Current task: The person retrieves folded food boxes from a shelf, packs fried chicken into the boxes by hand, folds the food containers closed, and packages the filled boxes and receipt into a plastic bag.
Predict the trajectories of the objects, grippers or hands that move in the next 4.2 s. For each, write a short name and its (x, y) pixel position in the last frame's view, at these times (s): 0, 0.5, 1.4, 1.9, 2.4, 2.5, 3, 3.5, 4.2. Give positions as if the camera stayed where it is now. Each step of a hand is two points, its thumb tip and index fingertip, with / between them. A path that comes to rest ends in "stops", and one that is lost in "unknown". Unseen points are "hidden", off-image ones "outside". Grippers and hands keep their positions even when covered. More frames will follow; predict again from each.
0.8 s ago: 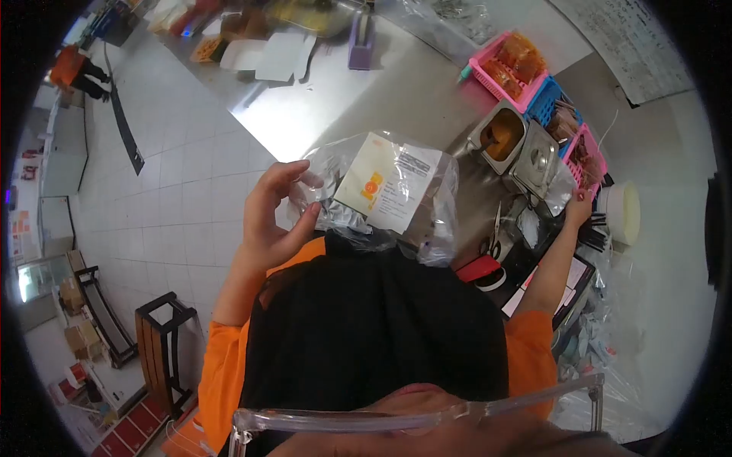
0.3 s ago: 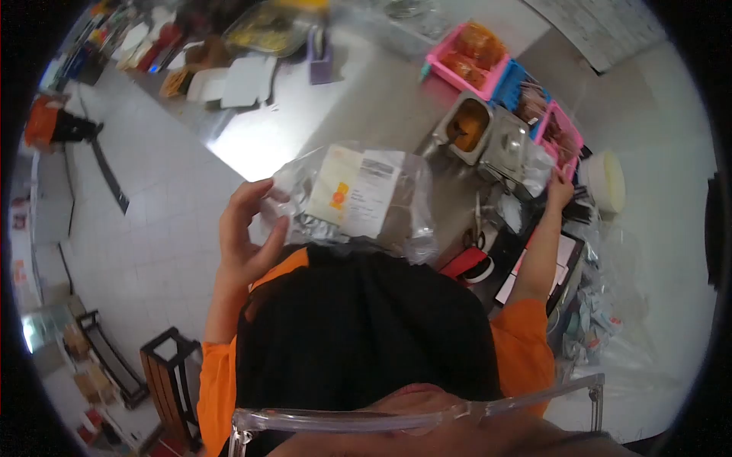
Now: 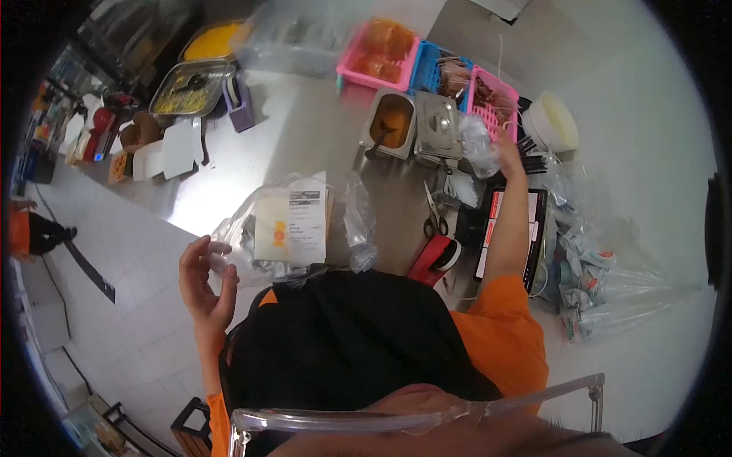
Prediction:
clear plastic bag with food boxes and receipt: (293, 228) (291, 227) (285, 239) (267, 258) (281, 243) (279, 244) (272, 250) (249, 272) (273, 254)
small clear plastic packet: (480, 154) (503, 164) (483, 146) (555, 154) hidden hidden hidden hidden hidden
left hand: (231, 267)/(206, 237) (228, 270)/(205, 240) (226, 279)/(205, 249) (222, 296)/(198, 248) (217, 316)/(204, 265) (218, 316)/(207, 264) (212, 316)/(200, 270) (215, 275)/(210, 249) (294, 247)/(300, 217)
right hand: (498, 132)/(491, 130) (516, 137)/(503, 133) (494, 138)/(499, 139) (552, 170)/(563, 167) (308, 299)/(313, 296) (312, 301)/(318, 299) (265, 283)/(286, 278) (283, 267)/(296, 242) (226, 308)/(221, 277)

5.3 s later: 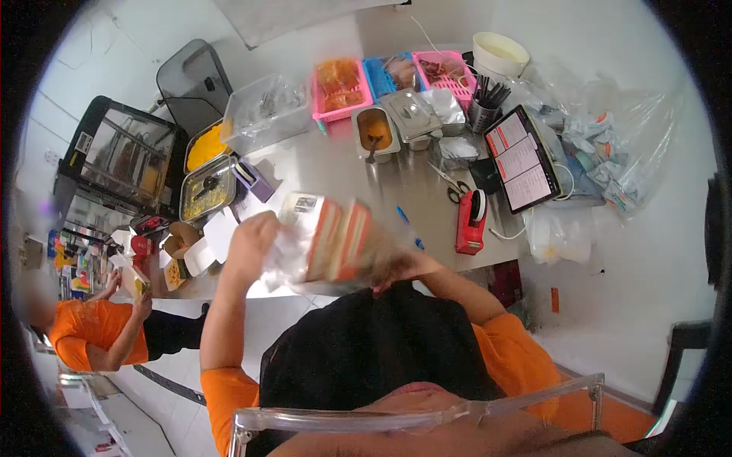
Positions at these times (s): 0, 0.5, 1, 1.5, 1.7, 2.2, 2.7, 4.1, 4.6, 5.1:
clear plastic bag with food boxes and receipt: (326, 240) (315, 241) (315, 252) (311, 260) (308, 263) (303, 256) (303, 258) (307, 258) (316, 255) (320, 263)
blue pen: (409, 226) (409, 226) (409, 226) (409, 226) (409, 226) (409, 226) (409, 226) (409, 226) (409, 226) (398, 215)
left hand: (275, 236)/(275, 230) (299, 244)/(295, 235) (306, 254)/(301, 247) (303, 273)/(305, 260) (303, 266)/(307, 253) (297, 255)/(296, 252) (301, 261)/(302, 251) (301, 257)/(297, 254) (303, 255)/(298, 251) (309, 271)/(303, 267)
right hand: (382, 231)/(359, 242) (465, 139)/(467, 142) (478, 133)/(480, 134) (325, 240)/(322, 236) (322, 246)/(317, 241) (306, 273)/(297, 267) (310, 253)/(311, 247) (438, 229)/(440, 226) (483, 242)/(482, 239) (394, 223)/(396, 216)

